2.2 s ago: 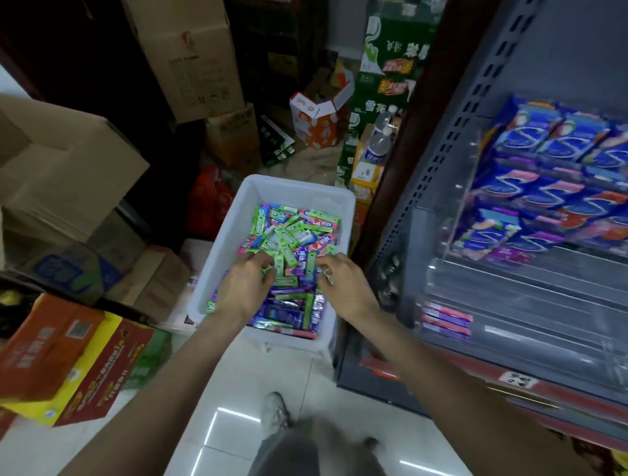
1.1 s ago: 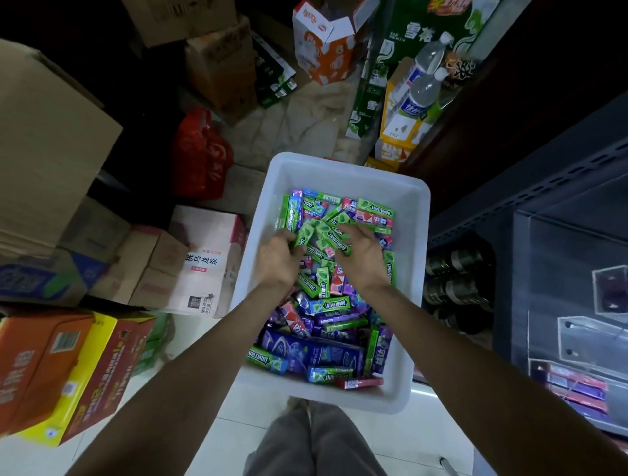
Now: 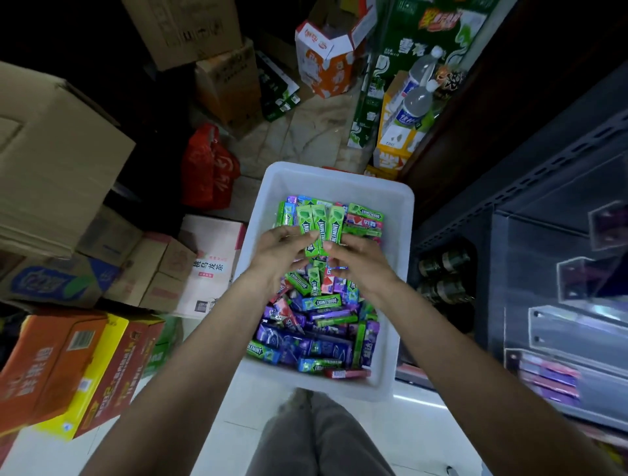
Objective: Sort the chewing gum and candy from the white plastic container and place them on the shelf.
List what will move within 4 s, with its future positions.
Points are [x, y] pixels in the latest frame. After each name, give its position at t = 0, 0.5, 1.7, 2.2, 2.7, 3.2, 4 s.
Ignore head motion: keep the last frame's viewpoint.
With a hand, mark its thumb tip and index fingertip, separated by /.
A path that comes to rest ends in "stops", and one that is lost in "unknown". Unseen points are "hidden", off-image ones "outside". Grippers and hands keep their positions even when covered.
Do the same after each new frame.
green Doublemint gum pack: [336, 225] [483, 283] [612, 421] [620, 430] outside stops
green Doublemint gum pack: [320, 224] [468, 287] outside outside outside outside outside
green and blue Doublemint gum pack: hidden [462, 239] outside outside outside outside outside
green Doublemint gum pack: [305, 222] [427, 267] [599, 413] outside outside outside outside
left hand: [319, 230]/[306, 231] [458, 281]/[449, 288] outside/[613, 405] outside outside outside outside
right hand: [321, 244]/[329, 250] [454, 301]/[442, 289] [624, 420]/[602, 403] [623, 419]/[601, 391] outside outside outside

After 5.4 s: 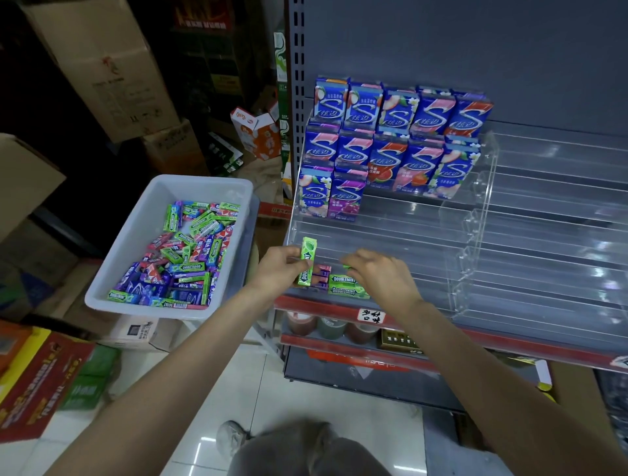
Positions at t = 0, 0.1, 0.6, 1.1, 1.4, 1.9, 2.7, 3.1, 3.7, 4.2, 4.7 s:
green and blue Doublemint gum pack: [349, 267] [347, 264] [365, 269] [355, 277] [357, 271] [345, 274] [338, 276] [340, 275] [337, 279] [349, 279] [349, 279]
green Doublemint gum pack: [307, 261] [306, 264] [317, 267] [313, 271] [312, 271] [308, 273] [308, 271] [309, 271] [312, 274] [325, 277] [371, 269]
left hand: [312, 259]/[309, 259] [311, 262]/[312, 262] [319, 265]/[321, 266] [318, 269]/[320, 272] [315, 269]/[317, 272] [312, 270]/[313, 274] [314, 270]/[316, 272] [314, 268]/[317, 272] [317, 273]/[320, 273] [330, 281]/[326, 273] [331, 290]/[340, 267]
right hand: [349, 264]/[340, 254] [349, 266]/[339, 248] [373, 281]/[365, 266] [368, 294]/[355, 271] [367, 289]/[358, 270] [355, 277]/[351, 263] [367, 294]/[349, 271] [373, 294]/[348, 265] [349, 289]/[339, 265] [346, 269]/[345, 250] [386, 273]/[384, 268]

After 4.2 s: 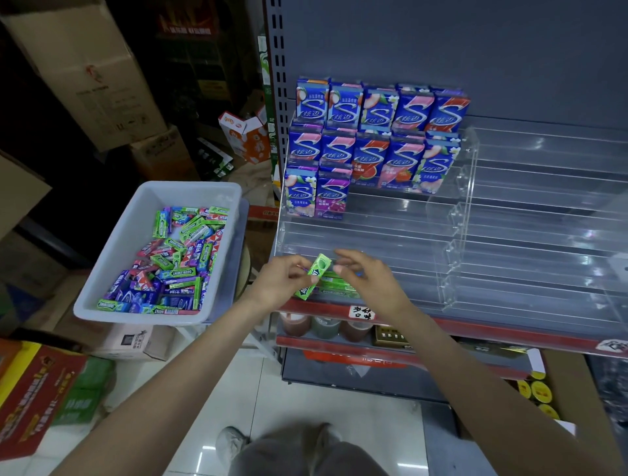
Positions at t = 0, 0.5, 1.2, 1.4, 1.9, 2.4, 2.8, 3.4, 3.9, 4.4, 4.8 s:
green Doublemint gum pack: [314, 276] [358, 266] [341, 270] [340, 271] [346, 272] [351, 273] stops
green Doublemint gum pack: hidden hidden hidden hidden hidden hidden [224, 212] [224, 212] [212, 209] [200, 206] [189, 203]
green Doublemint gum pack: hidden hidden hidden hidden hidden hidden hidden hidden [185, 215] [174, 218] [170, 215]
green and blue Doublemint gum pack: hidden hidden hidden hidden hidden hidden hidden hidden [175, 214] [166, 219] [161, 217]
left hand: [319, 280]/[315, 271] [321, 289]/[329, 265] [316, 286]/[323, 264] [316, 286]/[324, 263] [285, 266]/[290, 252] [141, 238]/[144, 232] [172, 240]/[161, 217] [176, 226]/[179, 213] [183, 211]/[170, 213] [176, 217]/[157, 219] [169, 211]/[165, 216]
right hand: [334, 266]/[332, 248] [374, 269]/[372, 264] [362, 303]/[358, 274] [347, 292]/[352, 275] [306, 269]/[305, 255] [176, 240]/[181, 230] [200, 238]/[203, 215] [207, 217]/[207, 214] [186, 211]/[188, 208] [220, 219]/[216, 206] [181, 206]/[190, 199]

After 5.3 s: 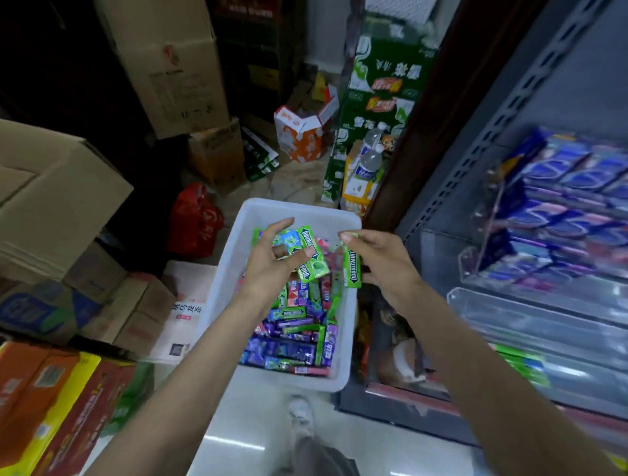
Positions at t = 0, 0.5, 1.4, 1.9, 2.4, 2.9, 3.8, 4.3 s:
green Doublemint gum pack: [351, 266] [550, 387] outside outside outside stops
green Doublemint gum pack: [314, 251] [591, 418] outside outside outside outside outside outside
green and blue Doublemint gum pack: [299, 255] [468, 340] [566, 383] [580, 398] [617, 409] [570, 389] [571, 393] [625, 390]
left hand: [315, 248]/[300, 220] [487, 335]/[484, 310] [582, 374]/[571, 345] [594, 387]/[588, 360] outside/[618, 369] [587, 379]/[561, 356] [577, 386]/[566, 362] [625, 381]/[613, 366]
right hand: [341, 236]/[334, 239] [536, 345]/[555, 349] [596, 389]/[572, 378] [578, 391]/[557, 367] outside/[614, 366] outside [583, 383]/[560, 366] outside/[626, 388]

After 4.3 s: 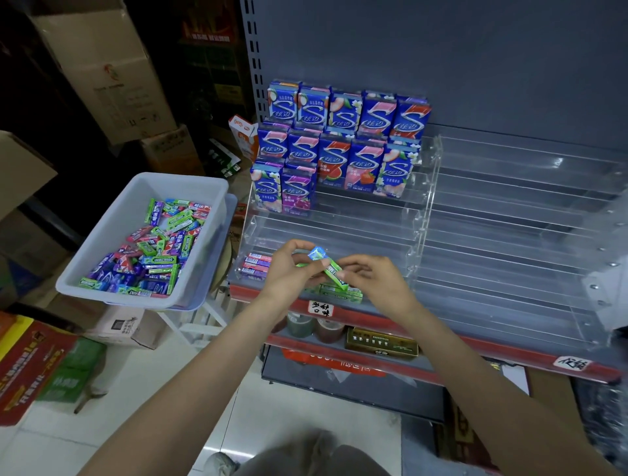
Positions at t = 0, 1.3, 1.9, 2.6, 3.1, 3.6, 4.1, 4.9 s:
green and blue Doublemint gum pack: hidden hidden hidden hidden [161, 215] [223, 211] [352, 263] [333, 277]
green Doublemint gum pack: hidden hidden hidden hidden [139, 206] [191, 195] [291, 235] [309, 261]
left hand: [328, 261]/[318, 250] [299, 269]/[302, 254] [134, 229]/[139, 224] [141, 249]/[158, 240] [140, 208]/[140, 205] [199, 201]/[192, 194] [294, 242]/[299, 231] [311, 269]/[317, 259]
right hand: [334, 273]/[330, 266] [335, 266]/[330, 260] [166, 224]/[168, 224] [187, 250]/[186, 230] [165, 206]/[169, 207] [227, 210]/[220, 203] [356, 264]/[348, 256] [347, 284]/[342, 271]

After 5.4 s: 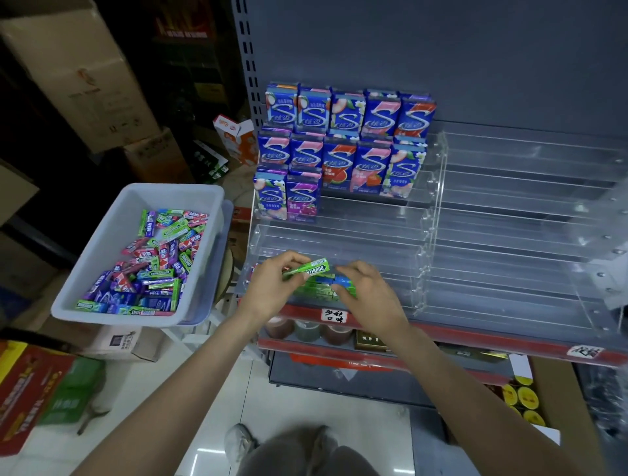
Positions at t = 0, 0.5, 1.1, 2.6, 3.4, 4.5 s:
green Doublemint gum pack: [306, 269] [289, 234] [274, 250] stops
green Doublemint gum pack: hidden hidden hidden [177, 233] [161, 215] [253, 214]
green Doublemint gum pack: hidden hidden hidden [171, 225] [150, 218] [223, 207]
left hand: [307, 274]/[312, 265] [249, 239]/[241, 219] [250, 243]/[250, 226] [159, 230]/[169, 221] [152, 225]/[153, 219] [219, 217]/[223, 214]
right hand: [333, 282]/[333, 261] [302, 233]/[297, 228] [276, 250]/[277, 241] [190, 234]/[184, 228] [155, 217]/[164, 212] [263, 218]/[257, 209]

